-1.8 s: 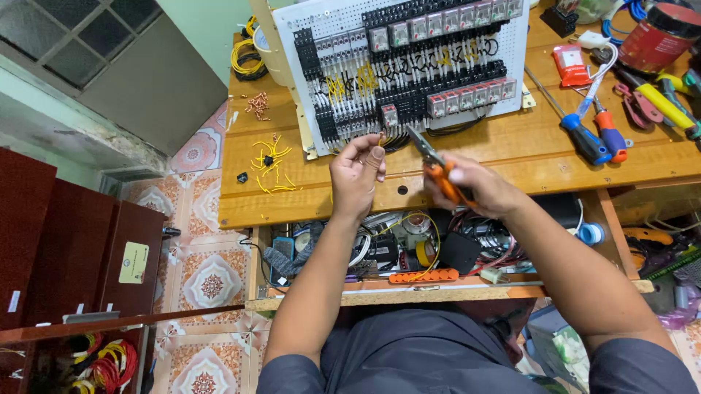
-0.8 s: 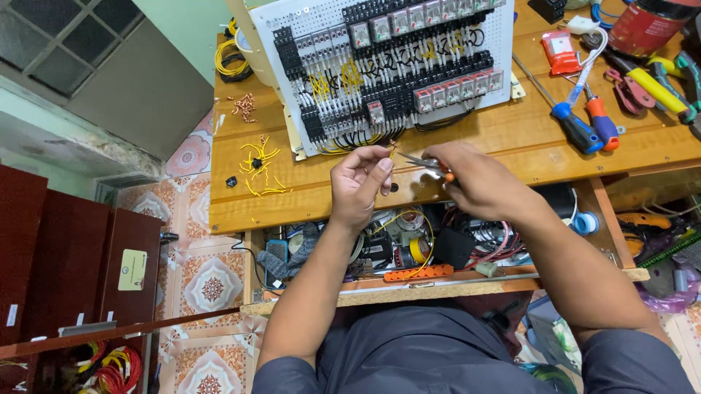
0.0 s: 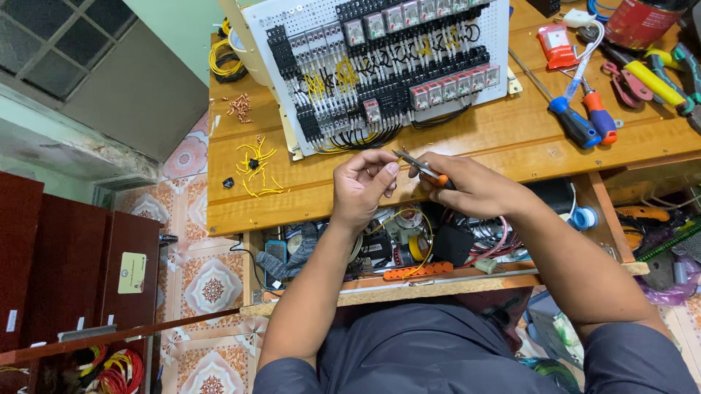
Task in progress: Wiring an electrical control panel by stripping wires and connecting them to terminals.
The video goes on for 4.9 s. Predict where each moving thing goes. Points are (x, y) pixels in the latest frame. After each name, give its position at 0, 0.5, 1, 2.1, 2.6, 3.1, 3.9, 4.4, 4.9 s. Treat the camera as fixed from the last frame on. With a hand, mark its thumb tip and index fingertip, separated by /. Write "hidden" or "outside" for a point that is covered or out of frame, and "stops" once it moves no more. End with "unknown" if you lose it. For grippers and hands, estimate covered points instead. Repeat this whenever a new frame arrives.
orange-handled wire snips: (428, 172) (428, 172) (415, 190) (433, 159) (436, 166) stops
long yellow wire: (414, 211) (412, 209) (423, 223) (403, 212) (399, 215) (390, 215) (397, 214) (390, 224) (399, 214)
left hand: (397, 166)/(394, 158) (397, 164)/(395, 158) (378, 174)/(393, 151) (381, 150)/(384, 147) (391, 159)/(393, 155) (383, 153)/(391, 154) (390, 162)/(388, 156) (390, 161)/(385, 152) (377, 150)/(381, 135)
right hand: (430, 195)/(424, 186) (439, 193)/(431, 176) (429, 216)/(398, 203) (434, 181)/(433, 148) (398, 172)/(392, 158) (281, 141)/(289, 129) (264, 135)/(257, 131) (251, 108)/(247, 105) (336, 113)/(350, 107)

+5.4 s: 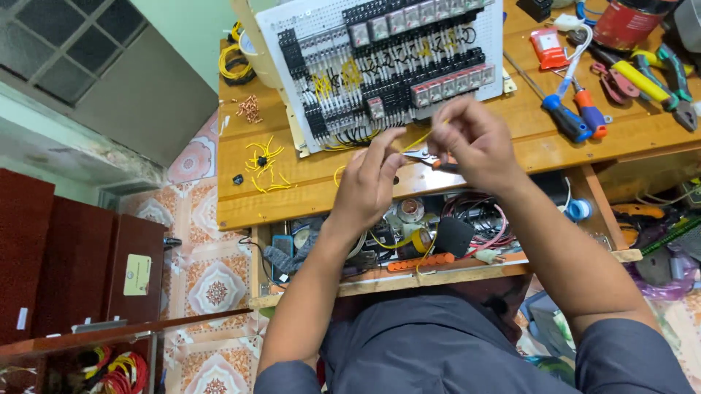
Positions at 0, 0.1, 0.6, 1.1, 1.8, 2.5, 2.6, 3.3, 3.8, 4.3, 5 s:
long yellow wire: (378, 235) (399, 158) (372, 153) (370, 159) (367, 206) (418, 188) (416, 185) (432, 187) (423, 185) (400, 197) (382, 191)
left hand: (398, 156)/(403, 130) (403, 167)/(405, 149) (374, 171)/(368, 148) (352, 171)/(358, 167) (354, 171)/(355, 124) (297, 294)/(290, 291) (325, 301)/(319, 297) (297, 302)/(311, 310) (293, 362)/(298, 360) (392, 186)/(380, 154) (367, 134)/(370, 131)
right hand: (435, 127)/(439, 126) (454, 108)/(454, 110) (467, 54)/(467, 57) outside/(614, 0) (381, 116)/(391, 90) (492, 120)/(504, 104) (485, 121)/(494, 101) (503, 120)/(517, 111) (497, 122)/(513, 109) (445, 143)/(461, 107) (437, 187)/(438, 152)

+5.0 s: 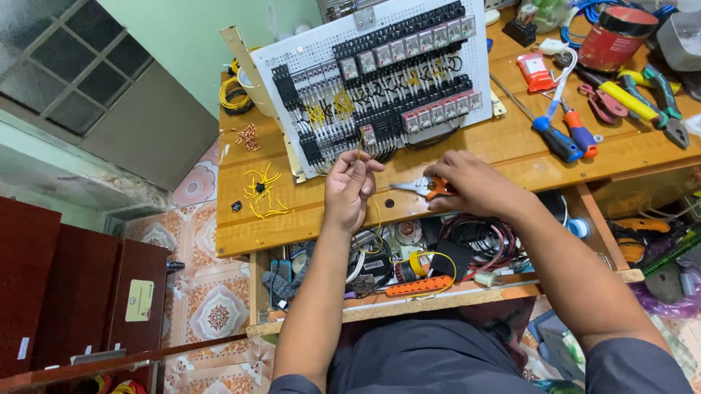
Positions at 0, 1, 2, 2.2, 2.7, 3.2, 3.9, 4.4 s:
orange-handled wire snips: (427, 188) (434, 169) (432, 171) (437, 173) (437, 168) (437, 179) (449, 149) (328, 205)
long yellow wire: (377, 213) (385, 247) (418, 257) (420, 256) (419, 257) (415, 256) (423, 249) (405, 260)
left hand: (360, 159)/(363, 155) (390, 148)/(398, 140) (412, 164)/(415, 157) (419, 162)/(419, 158) (423, 168)/(423, 167) (430, 172)/(405, 191) (443, 181)/(397, 199) (369, 167)/(376, 157)
right hand: (431, 209)/(431, 174) (425, 186)/(416, 144) (423, 192)/(416, 155) (429, 191)/(420, 158) (432, 183)/(427, 155) (429, 197)/(417, 162) (438, 179)/(435, 140) (354, 227)/(318, 197)

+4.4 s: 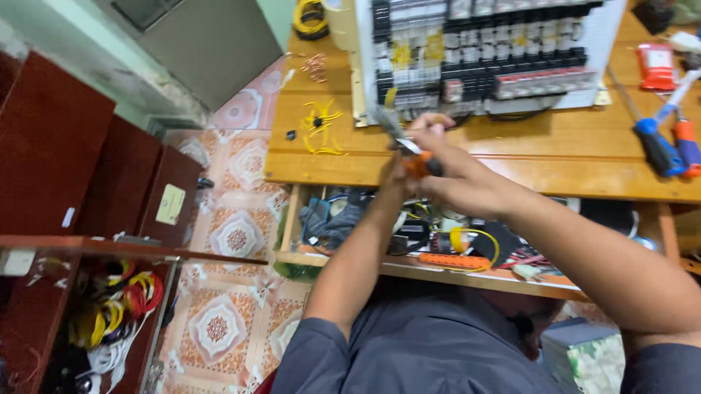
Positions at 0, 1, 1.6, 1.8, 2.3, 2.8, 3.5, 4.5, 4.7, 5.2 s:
orange-handled wire snips: (412, 151) (526, 154) (583, 155) stops
long yellow wire: (466, 230) (407, 193) (458, 159) stops
left hand: (439, 128)/(450, 120) (415, 117)/(427, 112) (456, 147)/(411, 83) (464, 236)/(447, 100) (454, 211)/(423, 88) (450, 217)/(430, 92) (438, 207)/(443, 108) (404, 167)/(427, 115) (465, 219)/(499, 152) (453, 174)/(453, 88)
right hand: (419, 184)/(390, 144) (516, 170)/(524, 142) (506, 163)/(519, 123) (482, 160)/(477, 115) (480, 130)/(456, 110) (501, 112)/(465, 135) (497, 114)/(488, 115) (439, 192)/(450, 124) (524, 109)/(502, 65) (526, 102)/(521, 55)

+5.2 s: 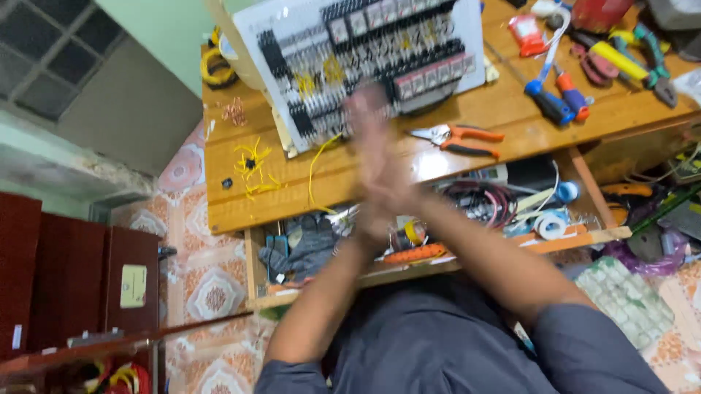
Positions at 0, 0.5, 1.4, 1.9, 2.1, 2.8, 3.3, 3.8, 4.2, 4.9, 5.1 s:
orange-handled wire snips: (457, 139) (457, 139) (457, 139) (453, 145) (447, 120) (436, 142) (424, 153) stops
long yellow wire: (311, 181) (311, 181) (320, 191) (324, 211) (340, 203) (378, 188) (402, 228) stops
left hand: (363, 190)/(342, 113) (369, 184)/(383, 179) (297, 146)/(307, 154) (323, 159)/(333, 157) (329, 142)/(343, 142) (372, 132)/(377, 130) (399, 143)/(401, 144) (400, 149)/(397, 148) (395, 150)/(401, 153) (409, 154)/(381, 168) (415, 153)/(375, 168)
right hand: (406, 109)/(389, 71) (368, 127)/(371, 79) (479, 105)/(482, 85) (452, 164)/(447, 133) (454, 142)/(437, 119) (430, 163)/(416, 126) (416, 171)/(403, 138) stops

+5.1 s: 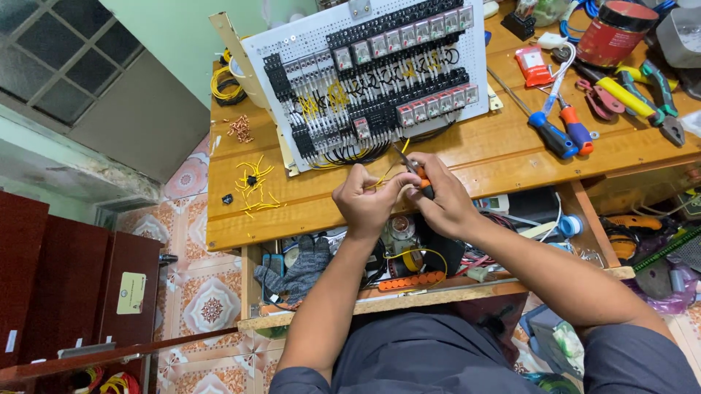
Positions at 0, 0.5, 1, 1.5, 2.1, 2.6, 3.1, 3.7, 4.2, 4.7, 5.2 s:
left hand: (414, 173)/(374, 186) (408, 177)/(367, 189) (373, 158)/(375, 159) (392, 168)/(391, 168) (401, 176)/(399, 176) (399, 177)/(401, 179) (395, 175)/(396, 176) (394, 175)/(397, 179) (393, 167)/(395, 159) (389, 167)/(384, 158) (383, 162)/(383, 158)
right hand: (411, 191)/(405, 159) (410, 188)/(406, 157) (432, 192)/(430, 160) (413, 173)/(411, 154) (424, 185)/(434, 186) (431, 197)/(439, 198) (419, 193)/(411, 180) (423, 199)/(421, 190) (395, 227)/(396, 211) (254, 202)/(246, 194) (451, 155)/(453, 147)

